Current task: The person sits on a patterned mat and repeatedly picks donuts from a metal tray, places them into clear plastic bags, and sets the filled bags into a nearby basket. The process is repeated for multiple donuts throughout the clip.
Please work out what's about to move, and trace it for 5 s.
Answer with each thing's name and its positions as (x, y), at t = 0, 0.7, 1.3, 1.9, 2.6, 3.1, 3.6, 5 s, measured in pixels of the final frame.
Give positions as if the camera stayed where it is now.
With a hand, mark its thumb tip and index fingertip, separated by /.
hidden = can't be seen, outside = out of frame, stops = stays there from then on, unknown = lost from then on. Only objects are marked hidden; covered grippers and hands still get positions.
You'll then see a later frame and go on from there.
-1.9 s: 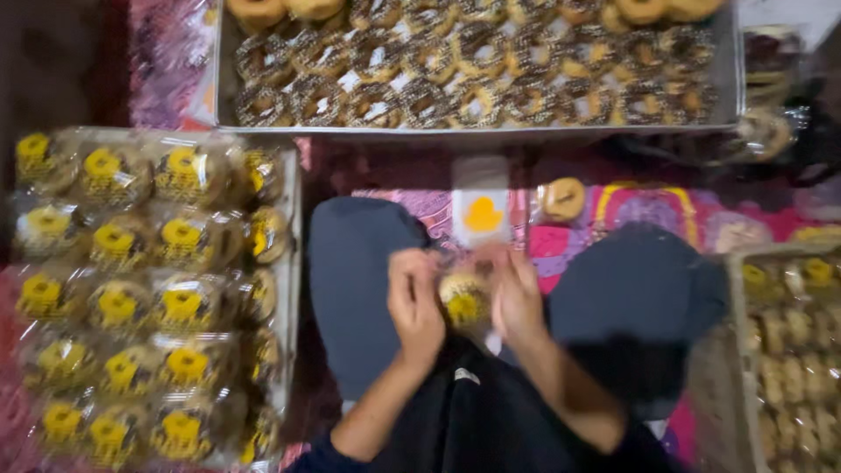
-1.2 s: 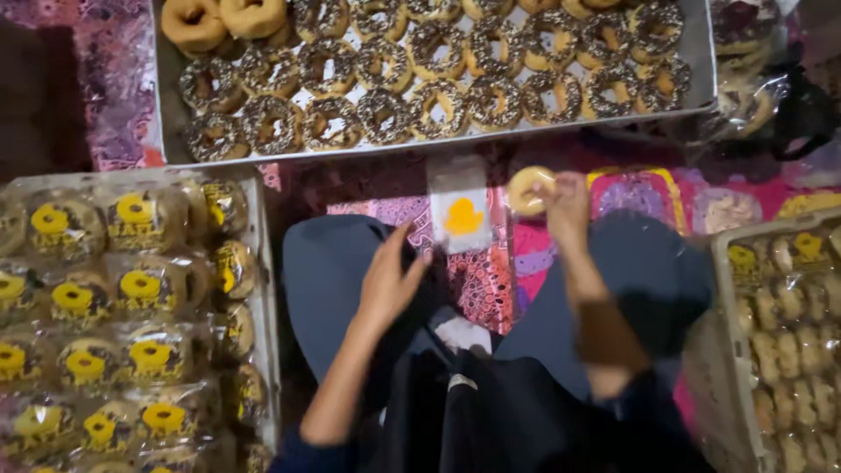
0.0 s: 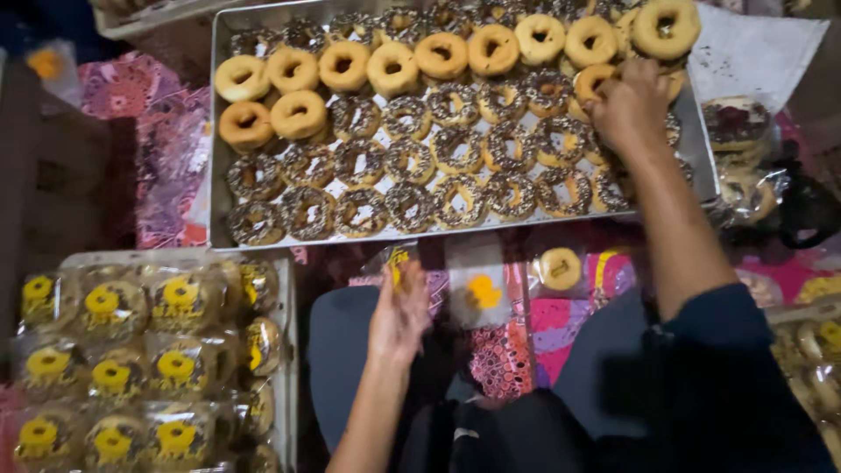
bagged donut: (560, 269) (560, 269) (560, 269) (560, 269) (560, 269) (572, 414) hidden hidden
chocolate sprinkle donut: (598, 85) (518, 366) (558, 471) outside (486, 310) (608, 410) (783, 424) (766, 424)
clear bag with yellow logo: (399, 267) (497, 338) (558, 467) outside (486, 312) (608, 417) (779, 422) (766, 424)
left hand: (383, 272)/(406, 266) (514, 356)/(498, 322) (551, 451)/(569, 444) (488, 422)/(498, 421) (461, 332)/(456, 321) (574, 376)/(577, 371) (548, 279)/(513, 247) (459, 323)/(437, 273)
right hand: (587, 104)/(600, 91) (547, 393)/(559, 328) (581, 471)/(578, 454) (521, 439)/(512, 437) (498, 320)/(500, 302) (651, 460)/(651, 420) (781, 429)/(797, 409) (470, 291)/(466, 276)

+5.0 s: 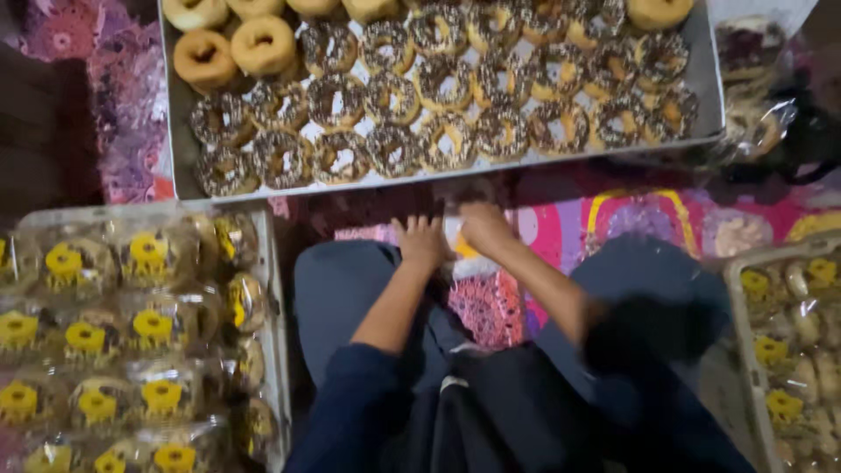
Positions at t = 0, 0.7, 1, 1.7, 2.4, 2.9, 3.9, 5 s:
chocolate sprinkle donut: outside outside outside (532, 310) (533, 301) (553, 414) (370, 340) (565, 229)
clear bag with yellow logo: hidden (414, 240) (436, 228) (492, 234) (530, 276) (551, 391) (373, 340) (565, 229)
left hand: (461, 259)/(438, 209) (394, 215)/(416, 211) (406, 210)/(434, 204) (512, 276)/(502, 240) (534, 308)/(547, 296) (536, 409)/(541, 398) (345, 374)/(343, 369) (471, 229)/(441, 207)
right hand: (472, 226)/(467, 211) (561, 85)/(561, 68) outside (569, 308)/(550, 276) (560, 362)/(593, 335) (596, 378)/(600, 357) (392, 334)/(395, 333) (480, 234)/(470, 226)

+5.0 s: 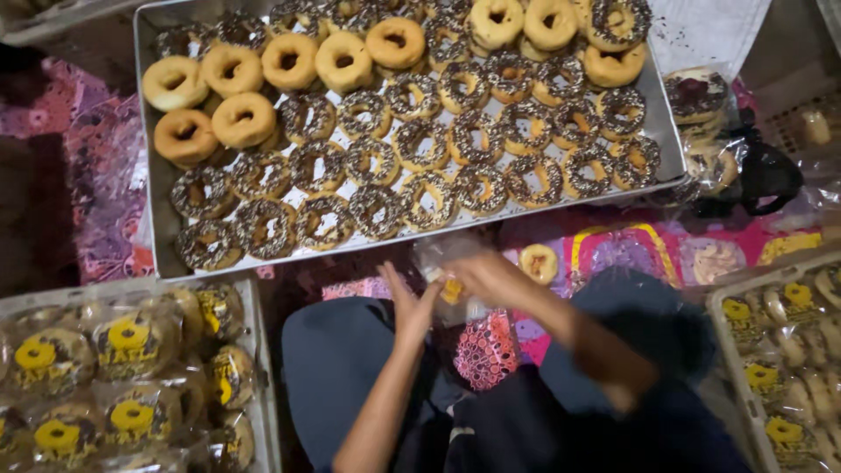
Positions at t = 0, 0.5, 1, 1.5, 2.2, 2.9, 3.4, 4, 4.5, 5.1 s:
chocolate sprinkle donut: (618, 21) (628, 9) (535, 317) (467, 323) outside (358, 362) (484, 279) (534, 265) stops
clear bag with yellow logo: (447, 279) (415, 277) (484, 289) (460, 315) outside (359, 362) (484, 278) (534, 265) stops
chocolate sprinkle donut: (614, 64) (614, 64) (614, 64) (614, 64) (614, 64) (614, 64) (614, 64) (614, 64) (601, 58) (541, 356)
clear bag with yellow logo: hidden hidden hidden hidden hidden hidden hidden hidden (422, 293) (478, 282)
left hand: (446, 278)/(414, 257) (378, 265)/(402, 248) (459, 285)/(481, 263) (473, 328)/(483, 315) outside (356, 416)/(348, 415) (427, 378)/(411, 345) (435, 304)/(415, 269) (382, 282)/(402, 273) (441, 274)/(467, 252)
right hand: (456, 282)/(445, 274) (590, 32)/outside (531, 351)/(631, 299) (546, 413)/(590, 365) (610, 435)/(615, 412) (409, 362)/(406, 357) (488, 278)/(497, 266) (428, 282)/(430, 276) (576, 98)/(591, 78) (582, 361)/(539, 320)

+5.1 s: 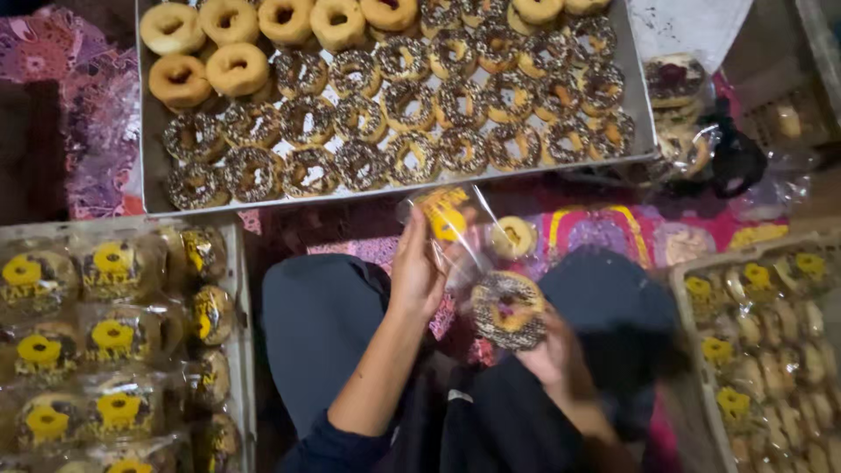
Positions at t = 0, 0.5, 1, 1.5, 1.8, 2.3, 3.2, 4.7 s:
chocolate sprinkle donut: (509, 310) (488, 288) (510, 403) (495, 458) (435, 401) (397, 314) (522, 247) (522, 247)
clear bag with yellow logo: (451, 223) (476, 283) (510, 401) (496, 462) (433, 400) (397, 315) (521, 247) (521, 247)
chocolate sprinkle donut: (536, 7) (536, 7) hidden hidden hidden hidden hidden (501, 339)
left hand: (415, 211)/(443, 197) (488, 290)/(489, 272) (486, 351)/(501, 343) (523, 464)/(540, 455) (396, 354)/(404, 340) (376, 341)/(371, 326) (438, 274)/(414, 235) (457, 271)/(471, 248)
right hand: (544, 308)/(509, 275) (519, 342)/(572, 274) (557, 369)/(548, 355) (529, 449)/(508, 413) (456, 330)/(442, 326) (423, 318)/(425, 313) (425, 241)/(423, 235) (527, 317)/(512, 282)

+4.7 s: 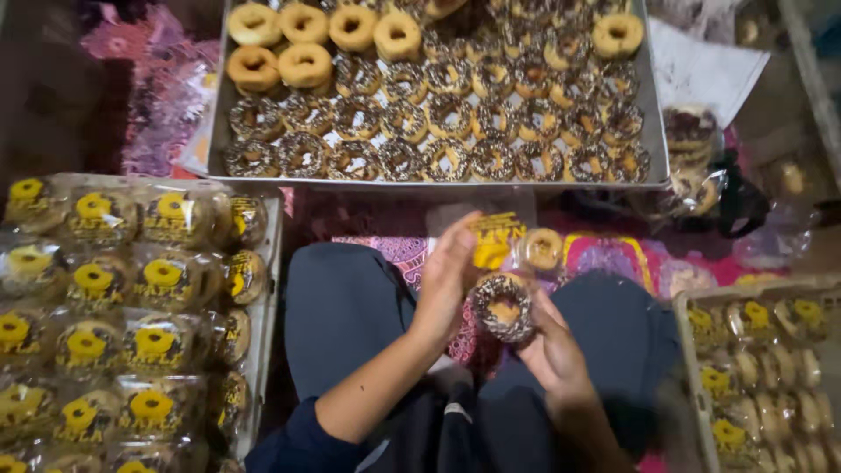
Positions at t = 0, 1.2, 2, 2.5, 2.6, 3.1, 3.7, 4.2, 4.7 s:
chocolate sprinkle donut: hidden hidden hidden hidden hidden hidden (577, 370) (554, 358) (636, 419)
clear bag with yellow logo: hidden hidden hidden hidden hidden hidden (577, 370) (554, 358) (636, 419)
chocolate sprinkle donut: (502, 307) outside (264, 340) (493, 242) (536, 241) (700, 403) (743, 392) outside outside
clear bag with yellow logo: (486, 240) outside (265, 341) (493, 243) (535, 242) (699, 406) (742, 398) outside outside
left hand: (464, 239)/(479, 223) (508, 393)/(527, 392) (292, 355)/(293, 353) (471, 260)/(471, 249) (503, 251)/(503, 248) (523, 380)/(533, 361) (548, 318)/(573, 358) (544, 344)/(540, 329) (575, 327)/(573, 336)
right hand: (528, 298)/(515, 268) (570, 319)/(574, 300) (341, 329)/(346, 324) (492, 253)/(501, 245) (521, 257)/(517, 248) (587, 433)/(587, 379) (565, 391)/(577, 359) outside (623, 434)/(642, 414)

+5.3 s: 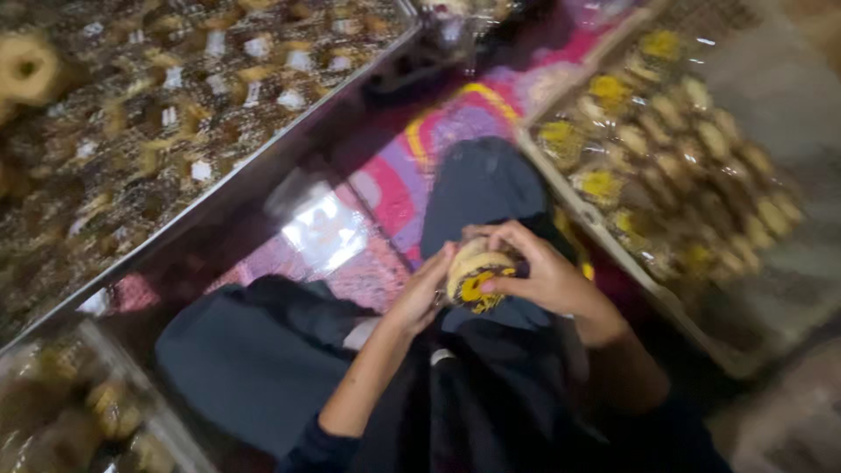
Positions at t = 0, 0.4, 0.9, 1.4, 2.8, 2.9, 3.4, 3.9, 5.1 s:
chocolate sprinkle donut: (469, 267) (727, 276) hidden hidden hidden hidden hidden hidden hidden
clear bag with yellow logo: (469, 267) (727, 276) hidden hidden hidden hidden hidden hidden hidden
chocolate sprinkle donut: (481, 281) (725, 281) hidden hidden hidden hidden hidden hidden hidden
clear bag with yellow logo: (481, 281) (725, 281) hidden hidden hidden hidden hidden hidden hidden
chocolate sprinkle donut: hidden hidden hidden hidden (128, 135) (124, 139) (215, 279) (273, 278) (327, 380)
clear bag with yellow logo: hidden hidden hidden (306, 230) (166, 306) (163, 296) (218, 275) (216, 275) (323, 383)
left hand: (447, 250)/(473, 248) (420, 249)/(431, 237) (351, 282)/(367, 270) (281, 231)/(264, 231) (120, 320)/(132, 286) (124, 308)/(139, 271) (167, 301)/(189, 261) (235, 275)/(216, 252) (298, 371)/(308, 344)
right hand: (483, 282)/(487, 249) (724, 274)/(712, 242) (626, 235)/(635, 208) (301, 215)/(309, 188) (136, 175)/(96, 88) (144, 185)/(80, 97) (251, 298)/(205, 226) (304, 306)/(257, 237) (374, 264)/(340, 239)

